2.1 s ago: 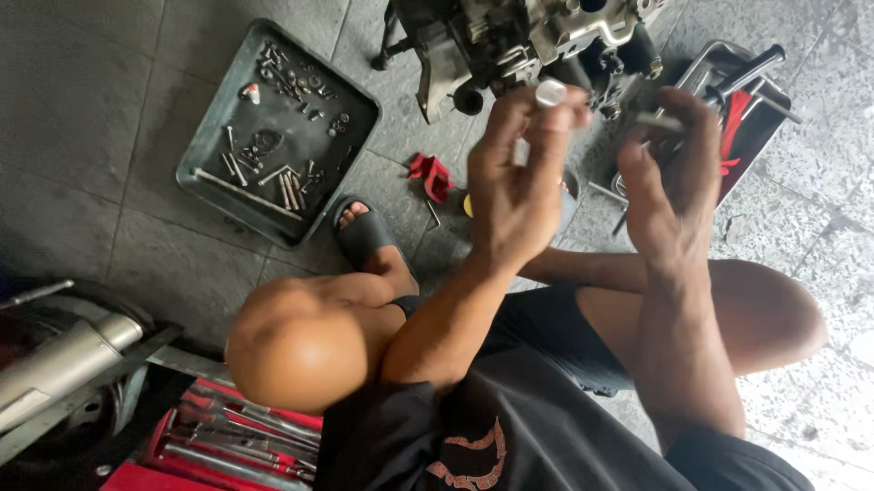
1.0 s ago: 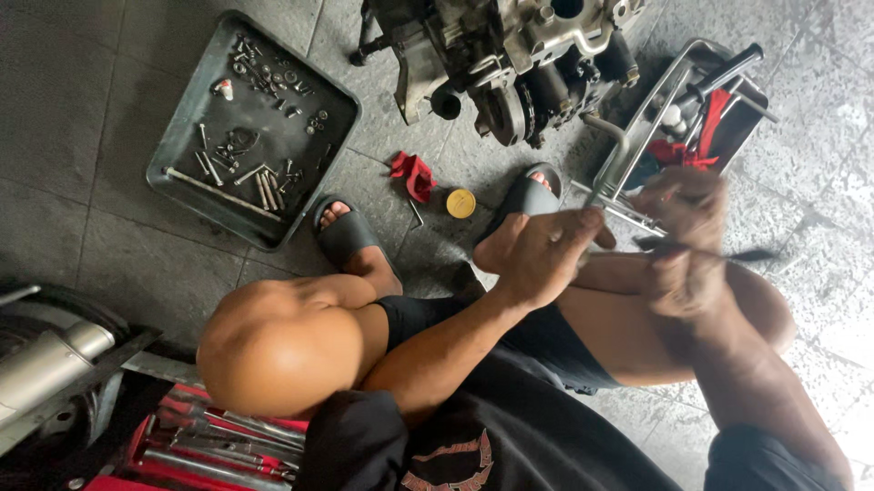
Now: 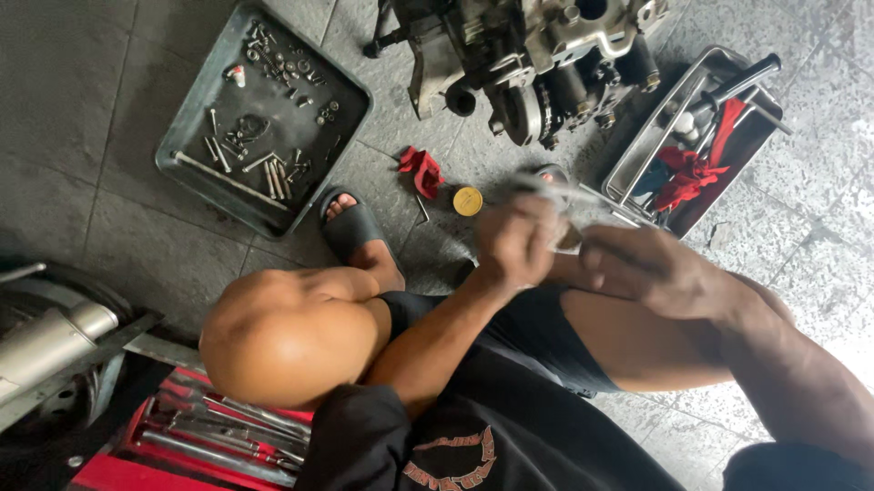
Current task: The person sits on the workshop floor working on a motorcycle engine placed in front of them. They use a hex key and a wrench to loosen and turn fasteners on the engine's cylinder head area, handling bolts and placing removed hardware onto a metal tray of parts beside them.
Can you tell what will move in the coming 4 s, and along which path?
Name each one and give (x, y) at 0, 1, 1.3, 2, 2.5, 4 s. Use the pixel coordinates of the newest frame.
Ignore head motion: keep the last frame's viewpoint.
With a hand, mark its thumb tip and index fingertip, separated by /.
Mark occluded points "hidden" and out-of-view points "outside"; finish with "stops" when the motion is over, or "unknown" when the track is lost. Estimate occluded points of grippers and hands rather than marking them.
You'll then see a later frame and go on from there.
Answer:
L-shaped metal key with green band: (549, 188) (371, 134) (321, 118) (393, 115) (408, 113) (433, 94)
silver offset ring wrench: (608, 251) (694, 125) (659, 79) (624, 60) (641, 63) (625, 50)
left hand: (516, 175)/(519, 187) (371, 96)/(388, 77) (345, 95)/(374, 98) (422, 121)/(448, 123) (443, 124)/(463, 125) (461, 122)/(488, 114)
right hand: (598, 273)/(582, 240) (674, 122)/(670, 108) (645, 79)/(656, 73) (612, 58)/(630, 35) (616, 76)/(632, 27) (611, 52)/(613, 42)

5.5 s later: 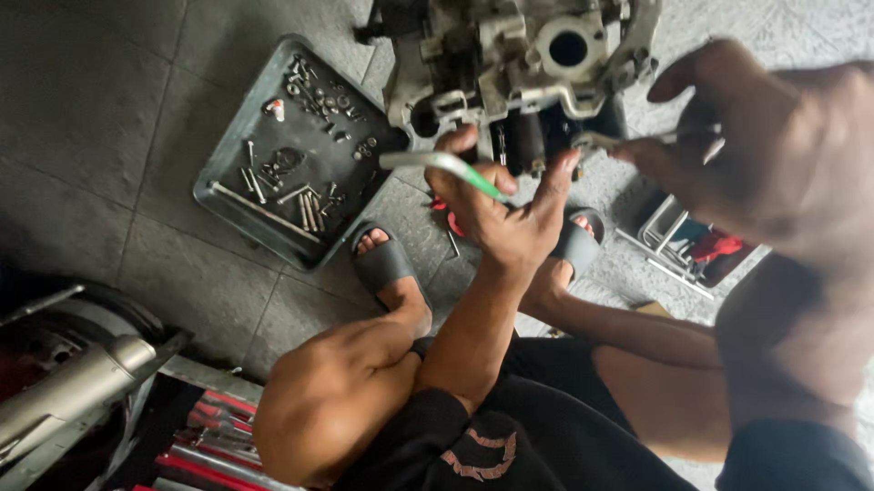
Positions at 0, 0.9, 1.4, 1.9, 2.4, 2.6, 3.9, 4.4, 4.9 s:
L-shaped metal key with green band: (474, 177) (499, 160) (516, 136) (459, 165) (439, 124) (444, 93) (528, 134) (529, 132) (521, 138)
silver offset ring wrench: (653, 140) (654, 148) (655, 126) (660, 124) (664, 105) (665, 100) (660, 75) (666, 76) (709, 82)
left hand: (572, 160)/(504, 185) (556, 158)/(527, 166) (574, 137)/(549, 143) (490, 162)/(505, 152) (469, 115)/(474, 97) (463, 126)/(474, 101) (583, 118)/(577, 136) (587, 121)/(579, 138) (581, 125)/(572, 134)
right hand: (638, 146)/(672, 95) (625, 144)/(636, 105) (639, 117)/(636, 75) (650, 116)/(646, 78) (653, 93)/(659, 74) (652, 90)/(653, 69) (651, 74)/(655, 49) (663, 75)/(667, 50) (689, 79)/(710, 77)

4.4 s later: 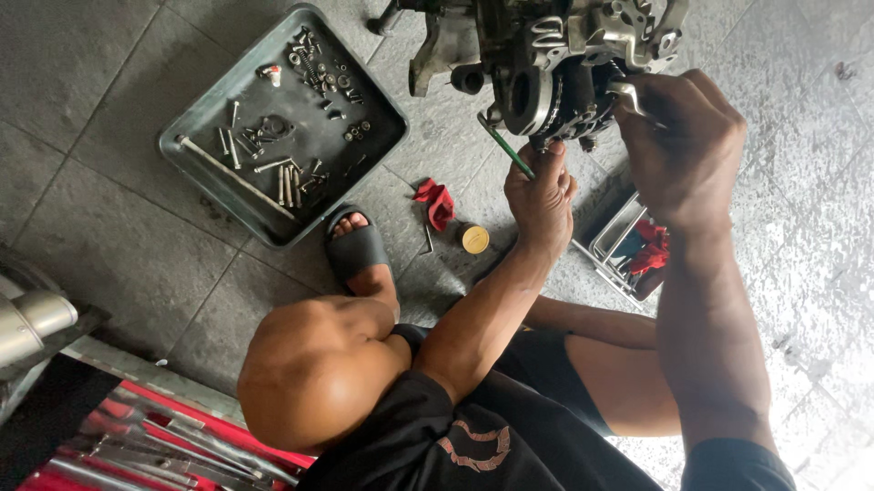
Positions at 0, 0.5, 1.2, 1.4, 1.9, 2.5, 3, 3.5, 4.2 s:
L-shaped metal key with green band: (509, 150) (503, 153) (491, 173) (490, 169) (495, 152) (497, 155) (556, 198) (604, 154) (606, 145)
silver offset ring wrench: (636, 109) (670, 116) (650, 142) (650, 140) (613, 140) (626, 134) (657, 110) (656, 92) (663, 93)
left hand: (559, 147)/(550, 161) (555, 149)/(546, 156) (544, 168)/(537, 178) (544, 168)/(536, 175) (550, 156)/(543, 160) (551, 155)/(544, 165) (562, 195)/(575, 207) (598, 177)/(596, 200) (607, 163)/(610, 179)
right hand: (634, 108)/(640, 89) (659, 110)/(668, 114) (648, 142)/(694, 108) (641, 126)/(674, 112) (614, 143)/(607, 158) (628, 134)/(634, 173) (651, 117)/(705, 120) (648, 99)/(697, 107) (661, 100)/(701, 98)

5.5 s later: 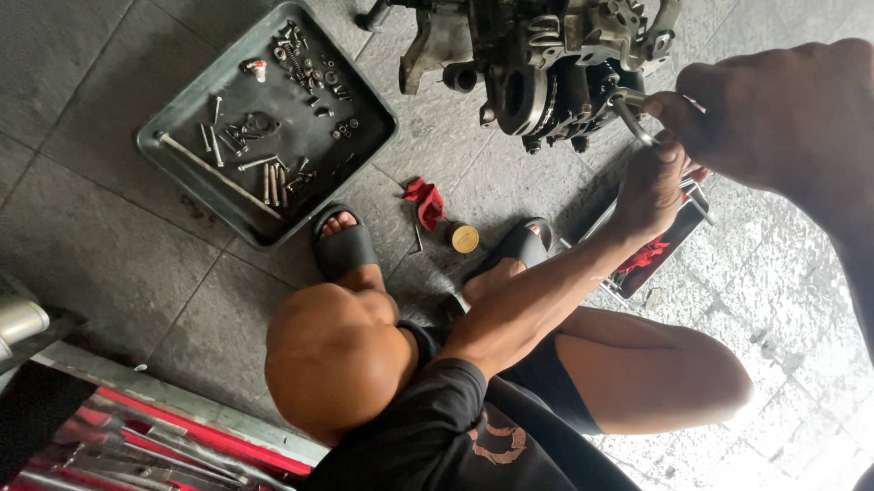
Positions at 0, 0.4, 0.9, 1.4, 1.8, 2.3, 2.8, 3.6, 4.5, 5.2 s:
L-shaped metal key with green band: (653, 142) (659, 144) (682, 136) (675, 138) (649, 147) (619, 157) (590, 155) (521, 115) (531, 103) (520, 30)
silver offset ring wrench: (662, 101) (668, 97) (672, 93) (674, 89) (673, 88) (672, 87) (636, 81) (605, 73) (550, 107) (574, 79)
left hand: (671, 146)/(687, 168) (675, 151)/(691, 177) (700, 125)/(731, 141) (679, 149)/(712, 173) (667, 155)/(677, 179) (632, 160)/(624, 173) (608, 159)/(584, 190) (534, 125)/(480, 124) (554, 118)/(490, 114) (564, 56)/(484, 71)
right hand: (658, 103)/(706, 109) (660, 102)/(703, 92) (679, 110)/(689, 99) (695, 123)/(688, 85) (669, 105)/(708, 89) (657, 88)/(689, 82) (636, 84)/(673, 63) (606, 75)/(615, 74) (560, 103)/(597, 93) (560, 81)/(575, 63)

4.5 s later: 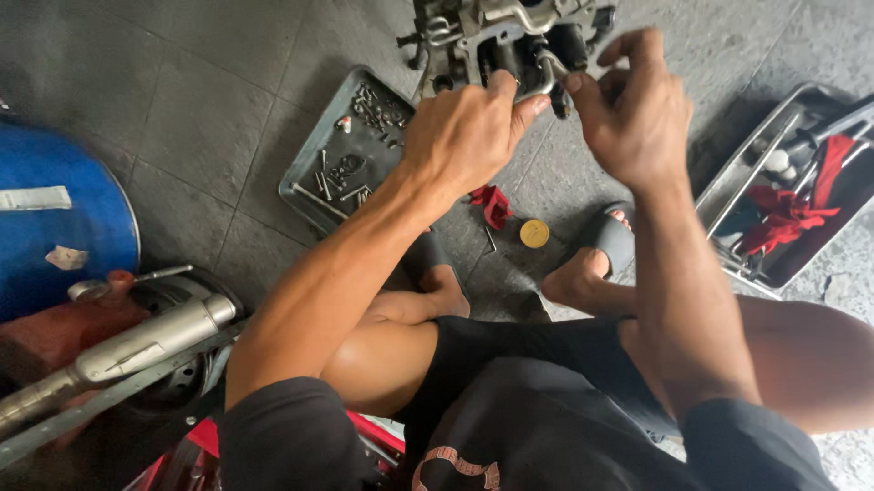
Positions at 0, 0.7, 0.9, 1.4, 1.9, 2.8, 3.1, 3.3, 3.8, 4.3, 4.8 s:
L-shaped metal key with green band: (533, 93) (478, 39) (480, 49) (490, 43) (493, 48) (496, 51) (499, 58) (534, 89) (516, 75) stops
silver offset ring wrench: (568, 90) (579, 56) (587, 52) (590, 44) (596, 51) (595, 46) (599, 47) (649, 47) (597, 52) stops
left hand: (554, 99)/(501, 113) (513, 47)/(470, 81) (507, 44)/(471, 81) (519, 45)/(480, 85) (523, 45)/(483, 87) (529, 43)/(488, 87) (528, 55)/(497, 89) (532, 87)/(509, 103) (518, 81)/(500, 93) stops
right hand: (577, 82)/(617, 61) (565, 63)/(574, 42) (571, 56)/(576, 42) (583, 56)/(585, 40) (583, 61)/(584, 37) (584, 53)/(590, 38) (590, 55)/(593, 34) (645, 48)/(648, 36) (584, 63)/(593, 43) stops

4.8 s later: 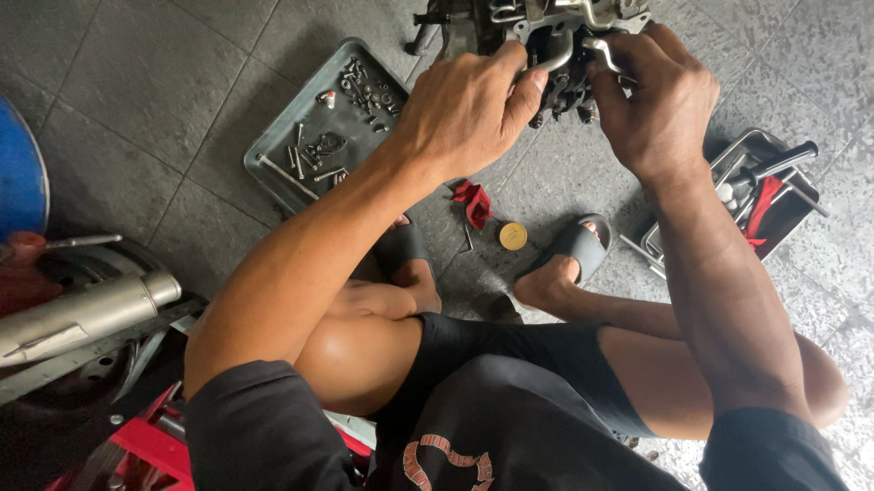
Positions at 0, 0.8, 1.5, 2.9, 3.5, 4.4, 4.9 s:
L-shaped metal key with green band: (537, 70) (535, 72) (535, 72) (568, 113) (576, 117) (586, 122) (594, 132)
silver offset ring wrench: (613, 68) (611, 64) (611, 66) (635, 123) (621, 116) (623, 96) (647, 90)
left hand: (545, 75)/(517, 88) (544, 76)/(519, 89) (547, 74)/(518, 88) (564, 126)/(539, 131) (573, 127)/(553, 134) (591, 132)/(582, 161) (597, 138)/(599, 153)
right hand: (605, 73)/(609, 56) (608, 72)/(611, 54) (607, 69)/(609, 54) (622, 124)/(622, 120) (605, 122)/(617, 93) (605, 100)/(615, 92) (637, 99)/(646, 81)

